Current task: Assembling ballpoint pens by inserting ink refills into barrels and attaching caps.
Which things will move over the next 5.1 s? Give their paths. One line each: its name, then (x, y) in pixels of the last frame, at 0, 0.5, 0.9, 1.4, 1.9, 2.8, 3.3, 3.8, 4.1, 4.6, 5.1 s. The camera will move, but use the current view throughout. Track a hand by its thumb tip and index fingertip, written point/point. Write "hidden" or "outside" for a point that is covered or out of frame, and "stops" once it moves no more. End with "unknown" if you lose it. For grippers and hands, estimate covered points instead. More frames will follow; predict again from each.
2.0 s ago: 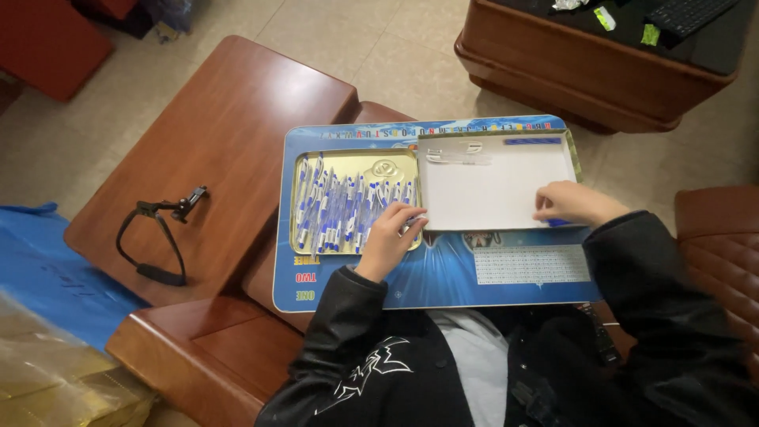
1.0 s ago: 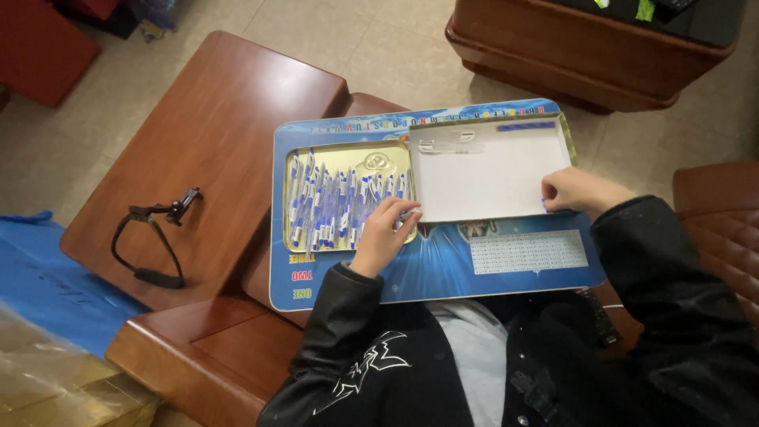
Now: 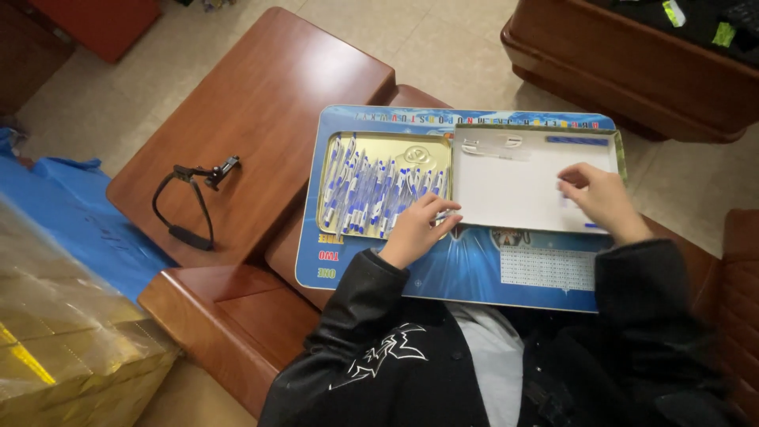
clear pen barrel with white clip: (439, 217) (438, 220) (437, 219) (440, 220) (367, 206) (309, 187) (325, 196) hidden hidden hidden hidden
short blue pen plunger: (561, 190) (472, 213) (471, 211) (463, 216) (397, 198) (280, 167) hidden hidden hidden hidden hidden
left hand: (457, 219)/(458, 210) (463, 218)/(467, 212) (464, 219)/(465, 210) (463, 220)/(465, 212) (344, 172)/(359, 183) (290, 163)/(299, 154) (323, 177)/(319, 173) (329, 186)/(321, 185) (340, 180)/(335, 178) (346, 178)/(342, 177) (345, 177)/(345, 175)
right hand: (559, 186)/(557, 179) (478, 218)/(476, 208) (485, 214)/(480, 203) (473, 223)/(467, 215) (483, 226)/(470, 213) (476, 227)/(465, 214) (482, 223)/(473, 209) (515, 173)/(515, 162) (511, 167)/(512, 161) (505, 164)/(508, 163) (511, 160)/(516, 156)

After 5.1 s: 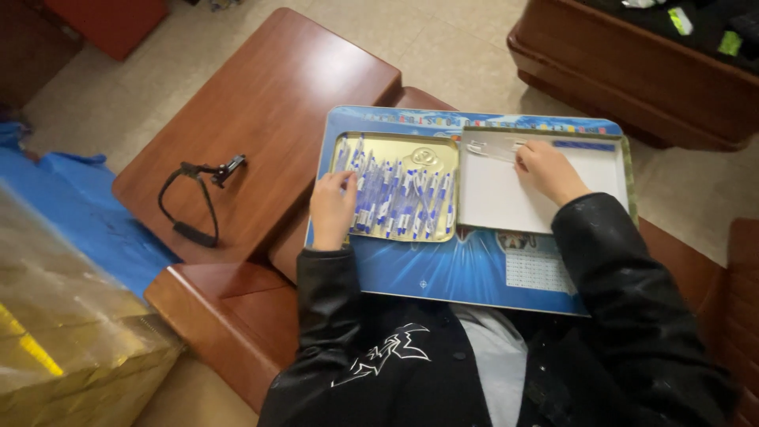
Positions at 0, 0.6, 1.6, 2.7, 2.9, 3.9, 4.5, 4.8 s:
clear pen barrel with white clip: (496, 157) (499, 175) (441, 200) (446, 218) (447, 218) (442, 213) (444, 214) (446, 208)
left hand: (355, 178)/(354, 175) (373, 180)/(376, 174) (425, 187)/(432, 181) (457, 220)/(453, 213) (457, 220)/(453, 213) (456, 211)/(459, 202) (457, 210)/(460, 203) (448, 207)/(458, 191)
right hand: (519, 165)/(524, 161) (517, 185)/(520, 177) (464, 223)/(462, 214) (467, 211)/(464, 208) (467, 212)/(464, 208) (562, 155)/(570, 149) (578, 149)/(579, 152) (577, 147)/(580, 152)

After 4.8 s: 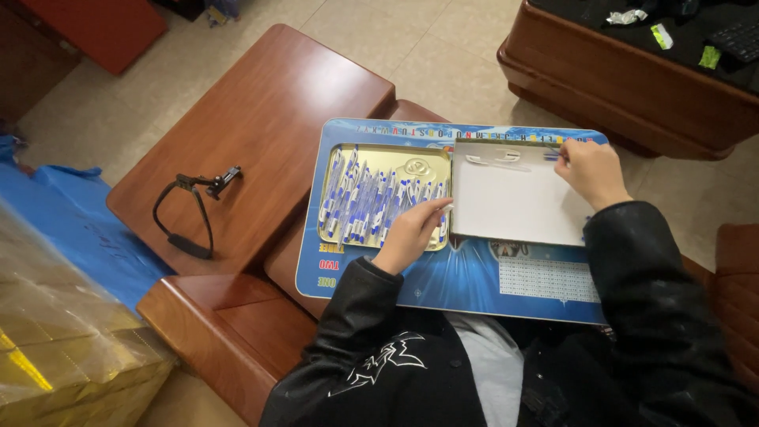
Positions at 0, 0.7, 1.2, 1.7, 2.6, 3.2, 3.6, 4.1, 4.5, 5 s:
short blue pen plunger: (601, 228) (601, 228) (601, 228) (601, 228) (601, 228) (601, 228) (601, 228) (601, 228) (592, 218) (582, 207)
thin blue ink refill: (555, 155) (517, 189) (497, 209) (494, 209) (488, 210) (477, 213) (488, 205) hidden hidden hidden
left hand: (439, 216)/(449, 200) (444, 214)/(449, 204) (450, 220)/(448, 212) (456, 226)/(457, 221) (449, 218)/(449, 212) (455, 224)/(457, 216) (452, 222)/(454, 214) (452, 221)/(451, 213) (454, 227)/(452, 217) (455, 227)/(453, 219)
right hand: (564, 157)/(568, 161) (519, 189)/(507, 176) (488, 213)/(481, 207) (487, 209)/(482, 204) (480, 215)/(473, 211) (469, 220)/(463, 215) (481, 208)/(476, 206) (508, 203)/(507, 192) (585, 210)/(584, 220) (587, 217)/(588, 219)

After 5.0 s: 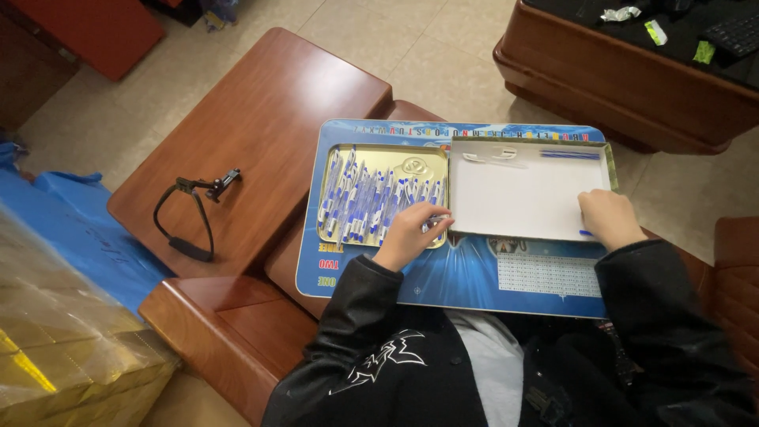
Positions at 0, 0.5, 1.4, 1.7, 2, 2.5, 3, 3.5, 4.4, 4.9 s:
clear pen barrel with white clip: (433, 222) (430, 222) (443, 233) (444, 234) (443, 232) (445, 234) (425, 217) (334, 210) (310, 194) (331, 185)
short blue pen plunger: (577, 202) (566, 191) (480, 224) (477, 229) (477, 225) (469, 228) (439, 207) (310, 187) (281, 171) hidden
left hand: (451, 224)/(449, 216) (450, 223)/(451, 213) (468, 233)/(472, 225) (467, 232)/(471, 227) (467, 232)/(469, 225) (467, 233)/(469, 227) (440, 214)/(444, 209) (296, 180)/(322, 186) (284, 173)/(286, 167) (331, 187)/(331, 174)
right hand: (582, 213)/(584, 214) (550, 197)/(550, 193) (493, 223)/(494, 218) (486, 234)/(486, 226) (489, 227)/(489, 216) (473, 234)/(474, 227) (486, 227)/(475, 215) (478, 233)/(466, 233) (472, 241)/(459, 241) (469, 243)/(456, 243)

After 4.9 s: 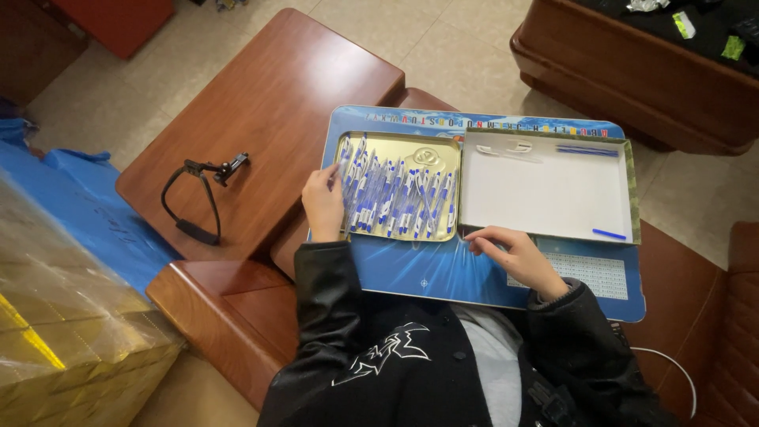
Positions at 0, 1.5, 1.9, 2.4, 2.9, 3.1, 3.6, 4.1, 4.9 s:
clear pen barrel with white clip: (505, 154) (505, 154) (504, 154) (456, 197) (411, 184) (405, 182) (403, 186) (393, 192) (422, 203)
left hand: (339, 177)/(339, 164) (363, 176)/(366, 173) (372, 180)/(376, 174) (442, 209)/(439, 170) (411, 183)/(403, 172) (400, 178)/(386, 159) (398, 177)/(384, 158) (389, 174)/(390, 154) (438, 200)/(442, 191)
right hand: (479, 241)/(465, 240) (572, 160)/(571, 157) (531, 166)/(534, 161) (488, 197)/(480, 188) (470, 207)/(465, 201) (469, 211)/(465, 209) (461, 220)/(464, 209) (457, 220)/(464, 207) (479, 196)/(483, 192)

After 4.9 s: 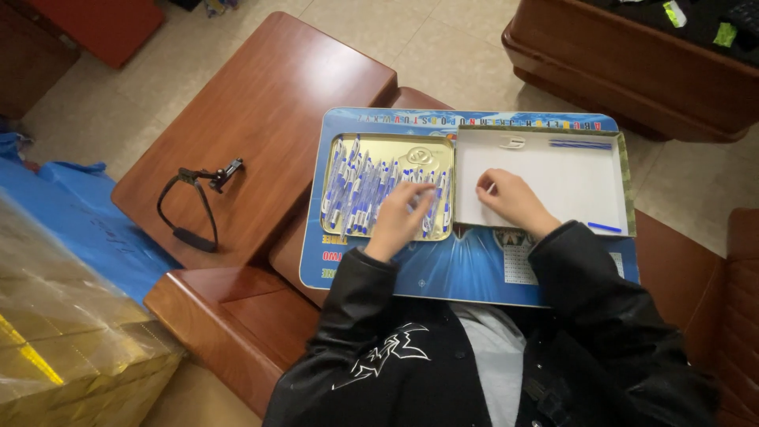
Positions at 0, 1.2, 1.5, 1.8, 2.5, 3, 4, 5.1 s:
clear pen barrel with white clip: (415, 202) (397, 194) (420, 202) (428, 207) (437, 214) stops
left hand: (434, 198)/(437, 188) (412, 185)/(410, 182) (433, 199)/(434, 192) (438, 205)/(439, 200) (453, 215)/(455, 203) stops
right hand: (475, 192)/(478, 187) (430, 171)/(437, 167) (440, 209)/(444, 202) (445, 208)/(448, 203) (477, 213)/(474, 204) (575, 230)/(580, 232) (590, 194)/(590, 195) (573, 179)/(570, 153)

